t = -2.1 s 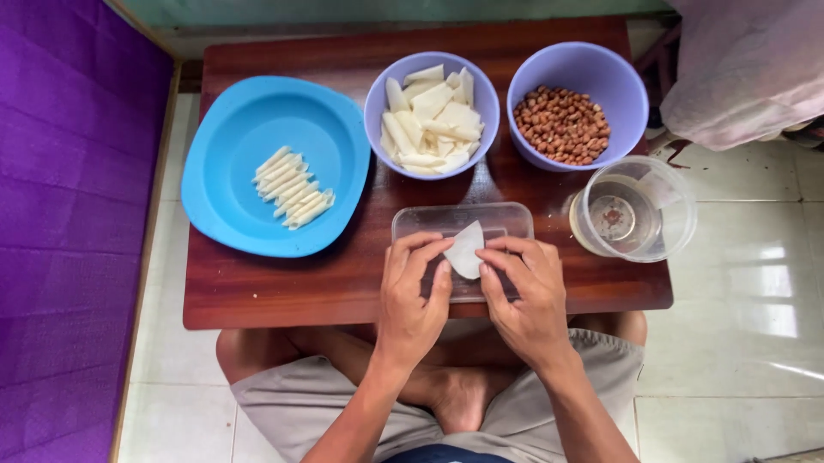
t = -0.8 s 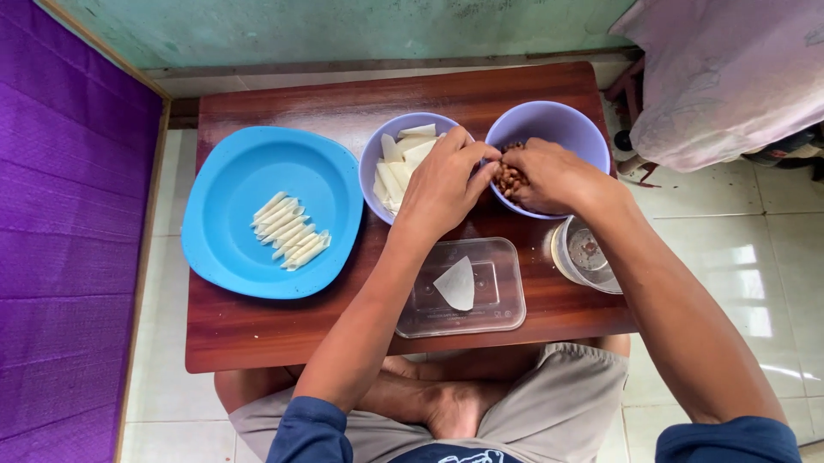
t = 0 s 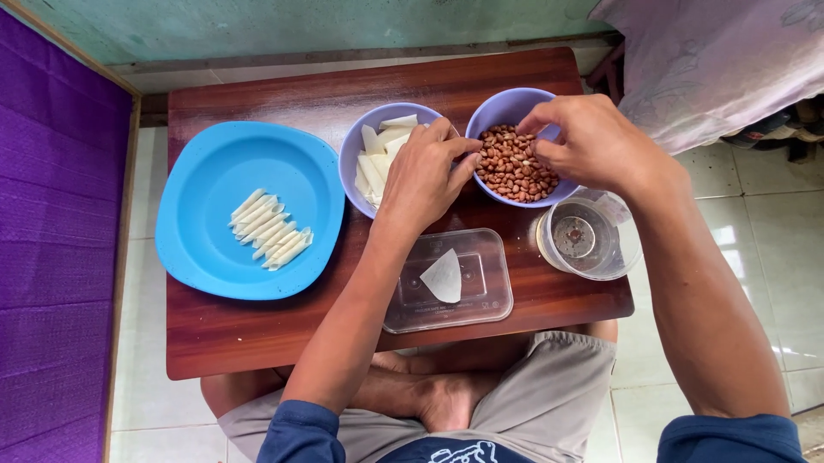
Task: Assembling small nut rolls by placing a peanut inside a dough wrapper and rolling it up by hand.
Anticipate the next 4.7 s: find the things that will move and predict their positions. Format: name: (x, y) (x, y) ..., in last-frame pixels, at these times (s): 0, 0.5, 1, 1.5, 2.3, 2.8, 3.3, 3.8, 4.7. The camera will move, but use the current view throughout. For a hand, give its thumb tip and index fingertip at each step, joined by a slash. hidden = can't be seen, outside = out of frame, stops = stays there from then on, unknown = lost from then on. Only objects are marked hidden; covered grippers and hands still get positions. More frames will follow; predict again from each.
left hand: (474, 159)/(477, 152) (472, 157)/(474, 152) (473, 158)/(475, 145) (473, 157)/(478, 151) (400, 155)/(404, 137) (440, 277)/(442, 265) (441, 277)/(445, 272) (505, 187)/(509, 175) (503, 186)/(503, 177)
right hand: (542, 147)/(533, 133) (527, 151)/(519, 138) (555, 144)/(531, 126) (513, 176)/(504, 135) (531, 154)/(516, 131) (453, 278)/(448, 262) (461, 287)/(458, 269) (511, 180)/(505, 155) (530, 156)/(520, 150)

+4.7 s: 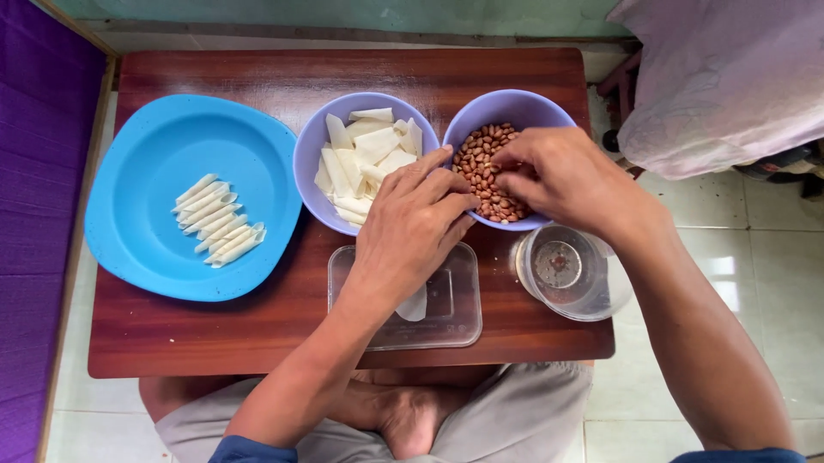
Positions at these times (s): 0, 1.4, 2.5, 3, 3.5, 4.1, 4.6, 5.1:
white dough wrapper: (413, 305) (406, 286) (400, 287) stops
left hand: (472, 215)/(474, 205) (396, 322)/(396, 319) (393, 320)/(391, 315) (390, 321)/(390, 311) (387, 321)/(387, 313) (386, 323)/(386, 315) (387, 318)/(386, 316) (384, 319)/(386, 309)
right hand: (508, 181)/(500, 170) (407, 310)/(403, 303) (406, 316)/(402, 315) (402, 315)/(400, 311) (397, 318)/(394, 314) (399, 317)/(395, 311) (399, 317)/(394, 316) (396, 318)/(395, 305)

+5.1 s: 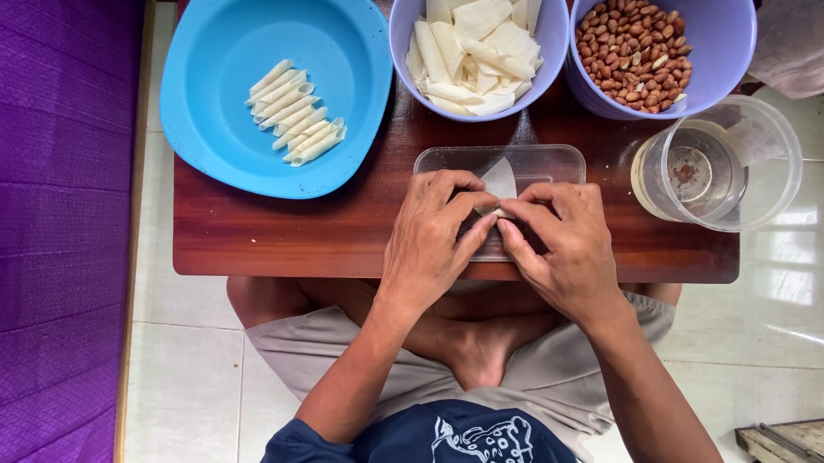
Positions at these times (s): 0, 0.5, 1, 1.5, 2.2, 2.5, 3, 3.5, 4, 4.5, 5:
white dough wrapper: (498, 185) (499, 190) (496, 187) (495, 187) (498, 188) (497, 188) (496, 186) (499, 182) (497, 183) (485, 184) (511, 168)
left hand: (491, 217)/(493, 207) (491, 219)/(489, 215) (488, 218)/(488, 210) (490, 214)/(487, 212) (494, 214)/(489, 202) (490, 209)/(486, 207) (493, 208)/(489, 198) (495, 202)/(486, 199) (492, 199)/(487, 193) (496, 195)/(491, 167) (476, 179)/(476, 154)
right hand: (503, 218)/(503, 204) (505, 217)/(501, 213) (504, 212)/(498, 208) (504, 213)/(499, 209) (504, 209)/(501, 205) (500, 204)/(500, 200) (501, 200)/(500, 196) (506, 198)/(498, 196) (504, 191)/(502, 185) (505, 188)/(499, 179) (528, 171)/(523, 171)

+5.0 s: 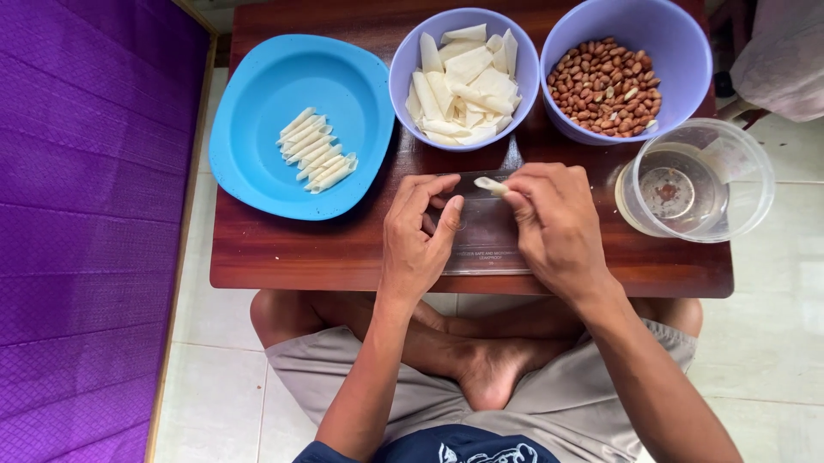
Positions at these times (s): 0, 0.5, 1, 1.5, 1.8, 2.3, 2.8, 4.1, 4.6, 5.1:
white dough wrapper: (492, 186) (496, 203) (485, 196) (486, 200) (481, 207) (479, 220) (469, 217) (515, 217) (520, 212) (496, 208)
left hand: (462, 197)/(461, 176) (493, 213)/(500, 190) (486, 204)/(484, 196) (498, 213)/(485, 206) (498, 224)/(482, 204) (500, 245)/(499, 211) (468, 220)/(469, 187) (499, 234)/(500, 240) (489, 227)/(495, 233) (496, 222)/(497, 201)
right hand: (506, 188)/(504, 189) (507, 204)/(489, 229) (507, 202)/(487, 203) (492, 213)/(495, 206) (485, 221)/(484, 214) (481, 233)/(471, 228) (474, 230)/(475, 224) (501, 229)/(497, 227) (511, 218)/(506, 222) (495, 226)/(498, 222)

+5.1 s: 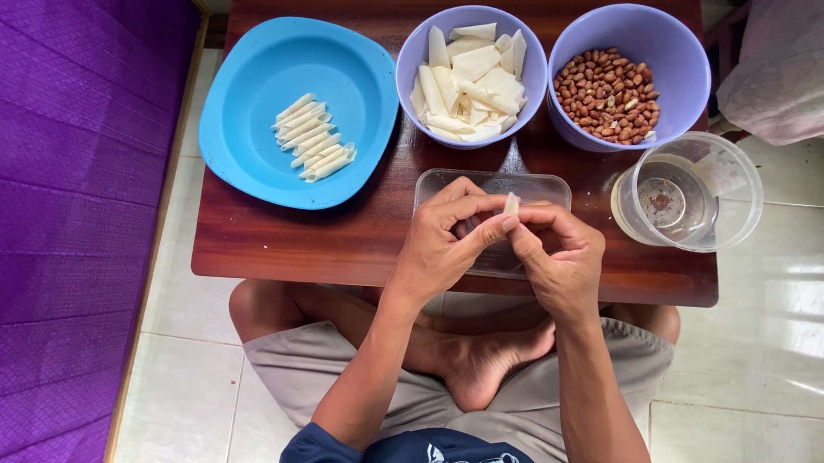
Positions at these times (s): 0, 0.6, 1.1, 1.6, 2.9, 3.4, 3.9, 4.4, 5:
white dough wrapper: (511, 207) (493, 218) (486, 222) (489, 232) (516, 214) (518, 218) (509, 217) (451, 223) (384, 229)
left hand: (514, 221)/(515, 200) (485, 209)/(486, 197) (471, 215)/(473, 208) (492, 230)/(489, 222) (485, 215)/(491, 245) (480, 210)/(492, 247) (516, 232)/(511, 205) (497, 230)/(495, 219) (326, 225)/(336, 215)
right hand: (508, 226)/(510, 222) (502, 227)/(510, 220) (503, 237)/(506, 228) (491, 235)/(497, 231) (501, 228)/(536, 185) (509, 228)/(547, 185) (504, 231)/(560, 188) (480, 242)/(528, 196) (409, 240)/(394, 219)

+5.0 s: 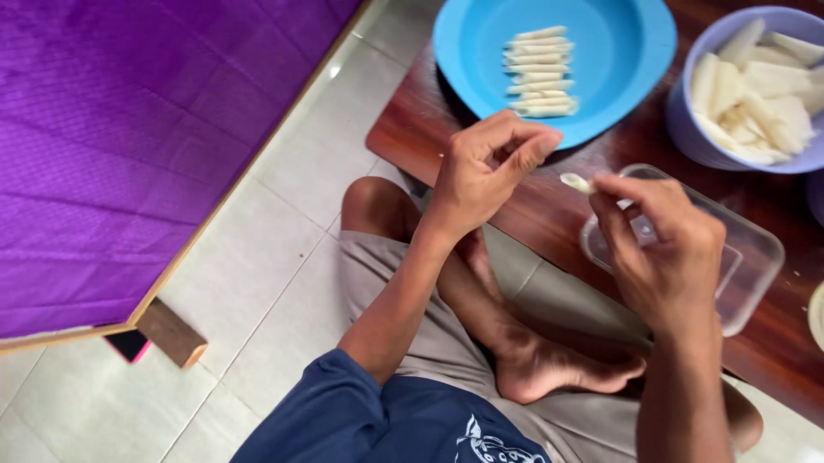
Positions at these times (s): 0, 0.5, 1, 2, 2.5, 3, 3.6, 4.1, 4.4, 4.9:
white dough wrapper: (578, 184) (532, 5) (526, 11) (519, 48) (531, 44) (534, 33) stops
blue plastic plate: (554, 54) (554, 54) (554, 54) (554, 54) (554, 54) (554, 54) (554, 54) (534, 56) (519, 53) (521, 51)
left hand: (553, 149)/(556, 145) outside (507, 13)/outside (519, 56)/(522, 39) (511, 56)/(525, 36) (516, 44)/(530, 17) (620, 174)/(650, 157) (604, 135)/(600, 122) (608, 124)/(604, 107) (649, 216)/(666, 149)
right hand: (600, 207)/(603, 178) (566, 12)/outside (557, 16)/(542, 9) (541, 52)/(537, 53) (544, 63)/(532, 50) (591, 53)/(579, 22) (674, 207)/(677, 189) (658, 206)/(664, 187) (656, 205)/(662, 183) (659, 238)/(724, 189)

